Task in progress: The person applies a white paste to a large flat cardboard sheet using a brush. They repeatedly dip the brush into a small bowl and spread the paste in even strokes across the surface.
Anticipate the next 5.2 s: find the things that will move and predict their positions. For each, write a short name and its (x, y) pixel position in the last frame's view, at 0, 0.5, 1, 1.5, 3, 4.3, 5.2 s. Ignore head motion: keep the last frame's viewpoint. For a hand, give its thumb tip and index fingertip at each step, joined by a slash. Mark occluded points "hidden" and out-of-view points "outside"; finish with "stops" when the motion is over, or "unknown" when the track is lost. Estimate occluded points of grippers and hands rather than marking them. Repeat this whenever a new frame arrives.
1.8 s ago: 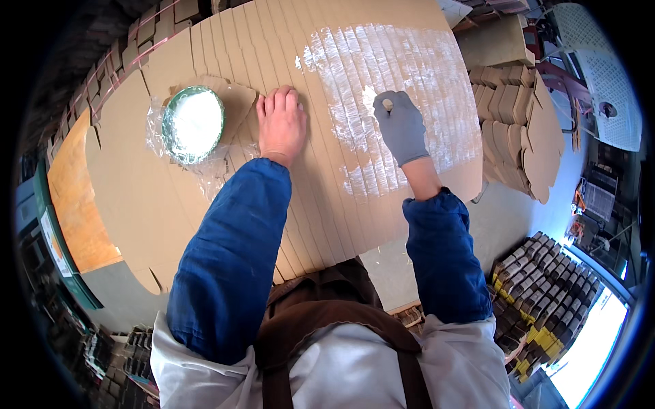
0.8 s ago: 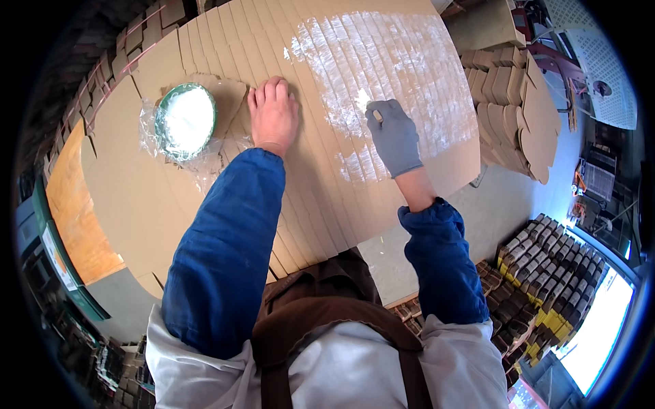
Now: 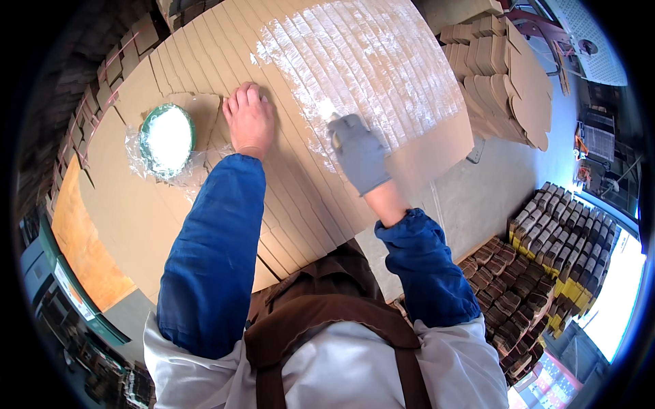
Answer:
wooden-handled paste brush: (331, 119) (323, 154) (368, 96) (340, 64) (359, 26) (394, 90) (406, 45)
right hand: (333, 145)/(331, 134) (342, 166)/(338, 155) (374, 107)/(373, 101) (343, 82)/(341, 76) (360, 27)/(360, 30) (410, 100)/(407, 94) (410, 47)/(409, 47)

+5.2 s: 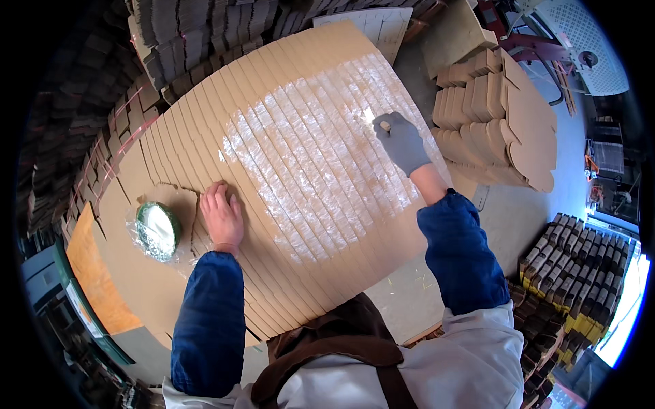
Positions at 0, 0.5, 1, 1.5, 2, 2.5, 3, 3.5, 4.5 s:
wooden-handled paste brush: (376, 121) (347, 78) (348, 66) (367, 48) (341, 84) (345, 77) (337, 81) (341, 75) (322, 85)
right hand: (379, 123)/(380, 122) (348, 71)/(355, 72) (349, 56)/(353, 59) (365, 51)/(367, 48) (348, 101)/(339, 96) (351, 99)/(343, 94) (334, 99)/(330, 93) (343, 85)/(341, 79) (333, 84)/(331, 79)

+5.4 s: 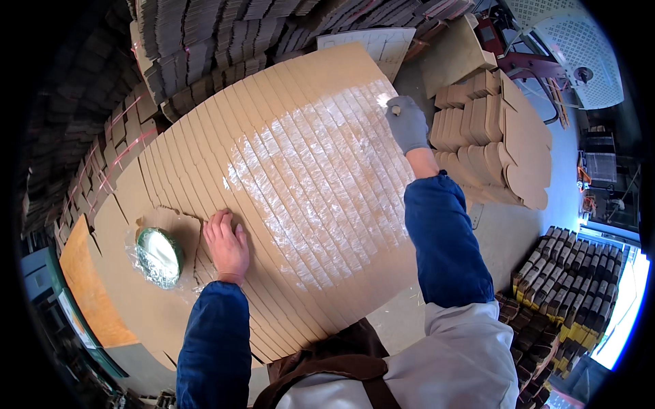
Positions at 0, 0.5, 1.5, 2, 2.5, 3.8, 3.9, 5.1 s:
wooden-handled paste brush: (389, 104) (390, 84) (266, 215) (214, 208) (216, 206) (225, 268) (225, 267) (199, 246)
green paste bowl with plastic wrap and cardboard mat: (159, 257) (159, 257) (159, 257) (183, 230) (172, 240) (165, 242) stops
left hand: (235, 229)/(228, 215) (234, 231)/(226, 217) (178, 283)/(175, 274) (168, 267)/(170, 269) (157, 272)/(158, 276) (153, 277)/(154, 277) stops
right hand: (375, 110)/(376, 108) (389, 84)/(389, 79) (295, 194)/(278, 206) (230, 200)/(218, 199) (233, 199)/(224, 202) (225, 230)/(217, 246) (225, 229)/(217, 245) (200, 272)/(197, 272)

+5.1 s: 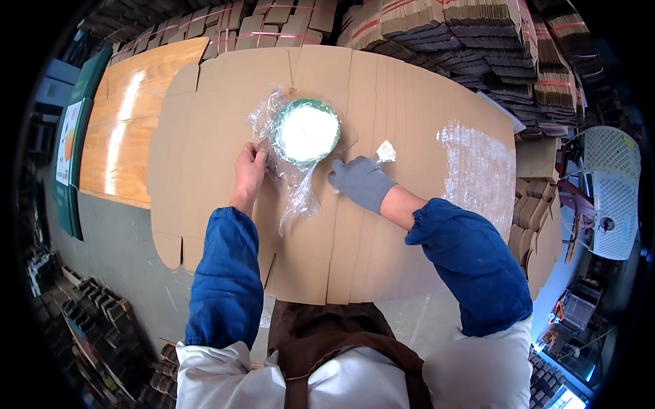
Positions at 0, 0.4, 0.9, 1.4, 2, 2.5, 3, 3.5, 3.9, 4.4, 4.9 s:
wooden-handled paste brush: (375, 158) (387, 170) (423, 172) (426, 174) (391, 162) (375, 150) (366, 136) (350, 140) (236, 123) (172, 130) (372, 222)
green paste bowl with plastic wrap and cardboard mat: (305, 131) (305, 133) (293, 129) (301, 130) (300, 131) (297, 131) (293, 137) (268, 138) (144, 142) (113, 165) (115, 159)
left hand: (263, 149)/(263, 151) (262, 149)/(261, 152) (251, 147)/(251, 147) (273, 136)/(262, 131) (274, 134)/(271, 130) (277, 136)/(277, 132) (270, 141)/(272, 134) (246, 142)/(253, 133) (143, 147)/(153, 139) (118, 171)/(127, 165) (102, 179)/(104, 178)
right hand: (348, 180)/(346, 178) (359, 188)/(349, 176) (398, 188)/(389, 176) (403, 187)/(393, 176) (359, 143)/(364, 146) (349, 133)/(353, 137) (337, 129)/(345, 132) (317, 130)/(328, 136) (204, 123)/(215, 125) (145, 133)/(155, 133) (354, 194)/(356, 199)

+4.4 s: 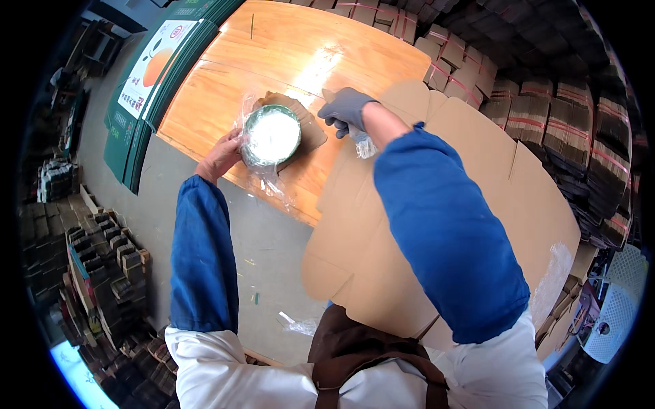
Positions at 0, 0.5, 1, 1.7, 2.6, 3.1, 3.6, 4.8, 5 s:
wooden-handled paste brush: (356, 133) (496, 301) (475, 290) (483, 301) (475, 302) (476, 301) (478, 297) (489, 316) (490, 315)
large flat die-cut cardboard sheets: (420, 220) (420, 220) (396, 195) (406, 201) (399, 189) (398, 189) (394, 181) (417, 208) (417, 208)
left hand: (243, 134)/(252, 130) (212, 132)/(212, 130) (286, 165)/(274, 160) (295, 158)/(284, 160) (294, 158)/(285, 159) (298, 158)/(288, 160) (290, 158)/(279, 153) (445, 262)/(480, 238) (445, 262)/(481, 238)
right hand: (317, 114)/(328, 121) (493, 276)/(490, 278) (470, 279)/(470, 278) (478, 280)/(479, 280) (470, 283)/(477, 278) (471, 282)/(478, 276) (471, 278)/(477, 273) (475, 300)/(491, 282) (475, 300)/(491, 281)

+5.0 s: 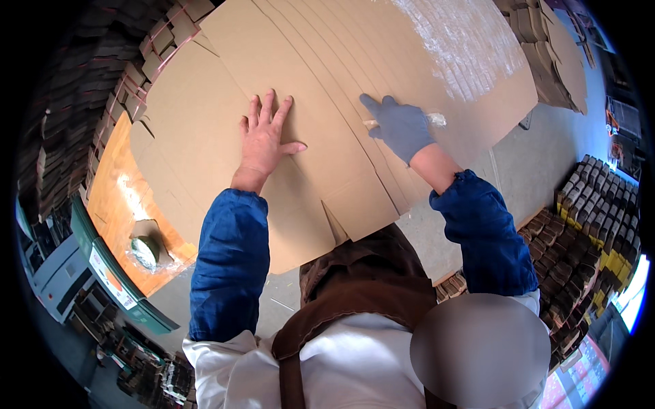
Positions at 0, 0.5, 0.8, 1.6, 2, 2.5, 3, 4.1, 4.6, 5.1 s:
wooden-handled paste brush: (416, 121) (415, 122) (417, 123) (392, 114) (400, 114) (407, 122) (395, 142) (394, 135) (396, 134) (400, 133)
left hand: (299, 150)/(289, 98) (301, 151)/(291, 99) (302, 150)/(291, 99) (306, 147)/(296, 96) (285, 128)/(258, 99) (291, 98)/(294, 89) (311, 59)/(315, 57) (308, 65)/(311, 67) (311, 64)/(313, 65) (312, 71)/(317, 50)
right hand: (376, 130)/(367, 98) (378, 131)/(369, 98) (378, 132)/(371, 99) (352, 131)/(345, 101) (366, 130)/(355, 97) (366, 127)/(367, 111) (374, 134)/(379, 138) (365, 135)/(371, 135) (368, 133)/(373, 132) (373, 128)/(376, 129)

